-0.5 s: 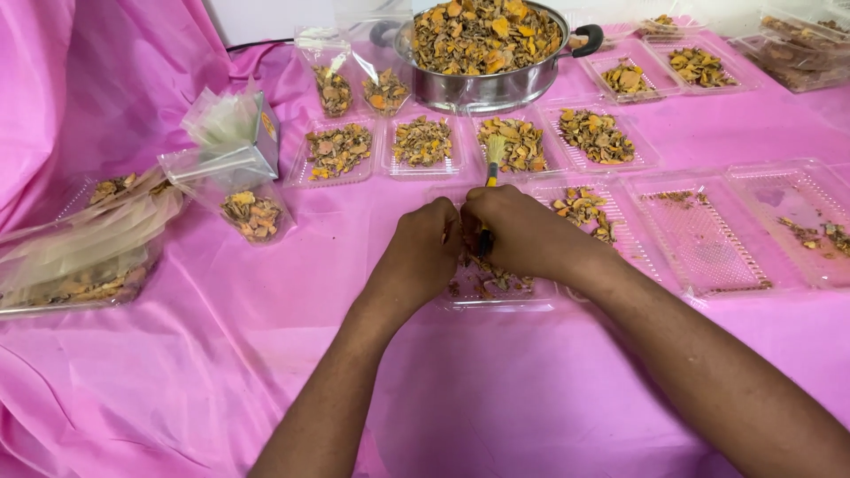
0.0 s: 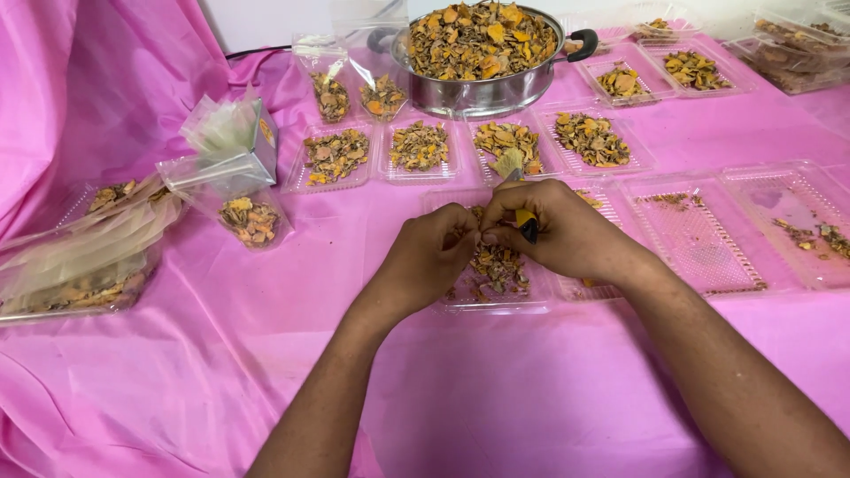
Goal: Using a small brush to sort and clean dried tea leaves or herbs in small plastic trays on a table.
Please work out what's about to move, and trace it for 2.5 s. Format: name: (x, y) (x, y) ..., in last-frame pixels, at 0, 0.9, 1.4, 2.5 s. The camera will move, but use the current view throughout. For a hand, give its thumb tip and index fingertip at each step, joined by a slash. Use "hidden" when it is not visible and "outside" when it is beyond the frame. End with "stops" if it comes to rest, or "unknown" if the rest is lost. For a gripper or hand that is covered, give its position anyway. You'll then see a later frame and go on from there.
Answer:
small brush with yellow and black handle: (521, 208) (536, 225) (550, 225) (560, 282)
small dried herb piece: (479, 234) (484, 241) (497, 243) hidden
left hand: (473, 244)/(477, 246) (480, 255)/(475, 253) (489, 249)/(500, 245) (471, 227)/(469, 239)
right hand: (494, 239)/(483, 240) (493, 255)/(481, 244) (503, 250)/(498, 239) (565, 292)/(538, 281)

